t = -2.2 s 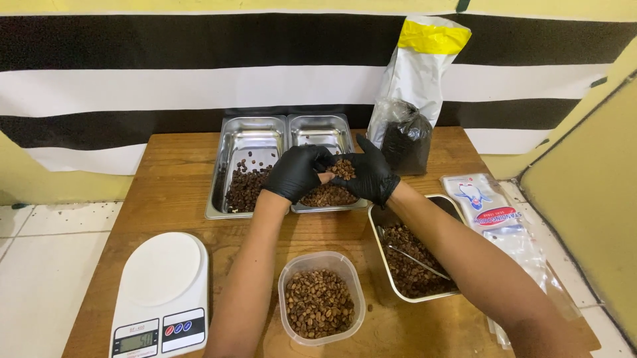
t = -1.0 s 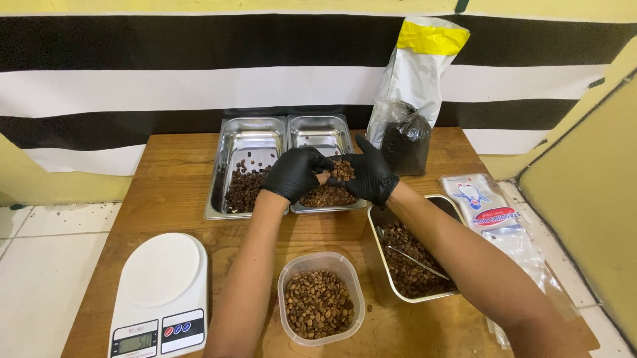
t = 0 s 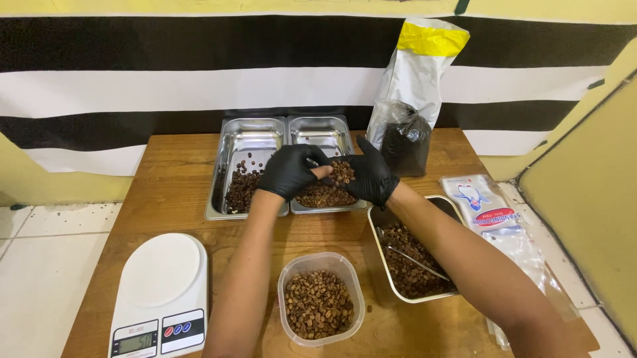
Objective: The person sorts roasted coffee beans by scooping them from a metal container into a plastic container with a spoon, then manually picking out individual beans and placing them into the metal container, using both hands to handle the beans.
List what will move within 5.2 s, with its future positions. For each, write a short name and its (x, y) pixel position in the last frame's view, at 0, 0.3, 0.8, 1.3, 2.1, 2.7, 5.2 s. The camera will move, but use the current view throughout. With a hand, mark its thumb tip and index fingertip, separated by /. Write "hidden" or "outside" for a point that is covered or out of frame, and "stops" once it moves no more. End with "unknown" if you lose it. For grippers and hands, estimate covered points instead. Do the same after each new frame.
left hand: (329, 173)/(324, 166) (290, 171)/(287, 159) (335, 172)/(332, 168) (332, 169)/(324, 161) (324, 198)/(327, 190) (349, 262)/(361, 225) outside
right hand: (354, 132)/(325, 155) (355, 130)/(322, 156) (359, 134)/(329, 157) (355, 133)/(324, 156) (367, 129)/(334, 151) (358, 136)/(330, 159) (365, 135)/(330, 159)

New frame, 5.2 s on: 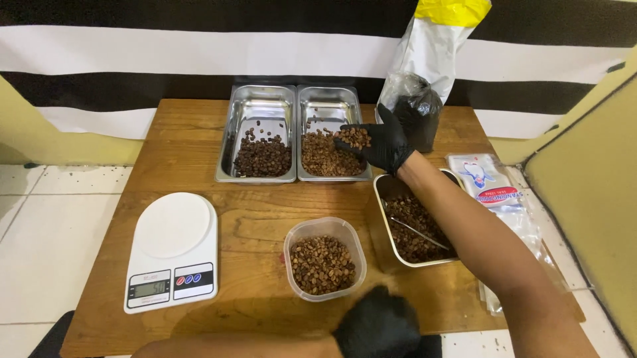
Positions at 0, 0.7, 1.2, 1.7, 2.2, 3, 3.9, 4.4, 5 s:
left hand: (399, 315)/(394, 310) (354, 128)/(355, 124) (354, 124)/(346, 129) (353, 127)/(349, 123) (318, 131)/(314, 126) (361, 136)/(363, 131) (347, 117)/(337, 114) (332, 112)/(330, 107) (274, 126)/(271, 114)

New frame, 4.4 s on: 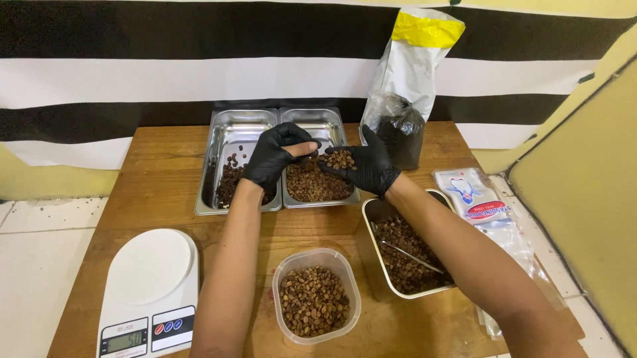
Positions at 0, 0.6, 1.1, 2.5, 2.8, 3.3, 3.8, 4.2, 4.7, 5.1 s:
left hand: (311, 145)/(309, 139) (253, 162)/(249, 150) (296, 169)/(303, 156) (335, 170)/(335, 161) (337, 167)/(327, 161) (329, 162)/(322, 161) (321, 165)/(322, 155) (328, 149)/(325, 143) (251, 164)/(260, 151) (334, 157)/(330, 149)
right hand: (365, 122)/(327, 147) (360, 121)/(325, 147) (359, 121)/(326, 147) (354, 122)/(327, 150) (354, 123)/(326, 149) (356, 124)/(327, 148) (357, 123)/(326, 148) (355, 122)/(326, 147) stops

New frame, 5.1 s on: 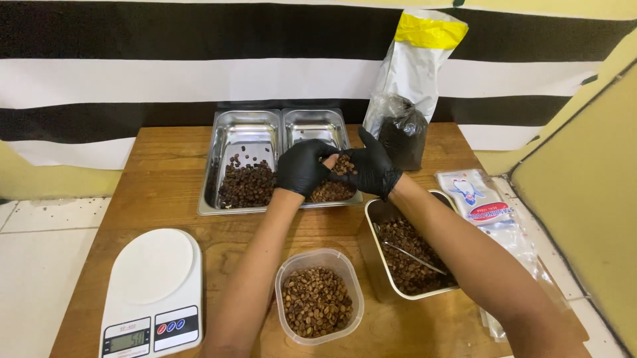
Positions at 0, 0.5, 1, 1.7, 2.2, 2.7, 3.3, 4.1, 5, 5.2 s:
left hand: (337, 157)/(334, 149) (326, 146)/(319, 142) (332, 161)/(335, 157) (335, 161)/(331, 157) (292, 165)/(294, 152) (330, 171)/(334, 164) (328, 157)/(329, 151) (287, 158)/(284, 147) (327, 168)/(323, 161) (304, 160)/(298, 154)

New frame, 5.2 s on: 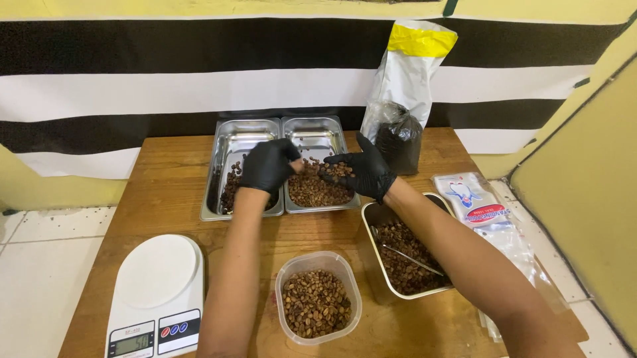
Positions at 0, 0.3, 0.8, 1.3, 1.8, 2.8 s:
left hand: (304, 165)/(298, 159) (319, 170)/(321, 164) (345, 172)/(338, 172) (312, 164)/(304, 160) (333, 167)/(336, 160) (342, 175)/(336, 167)

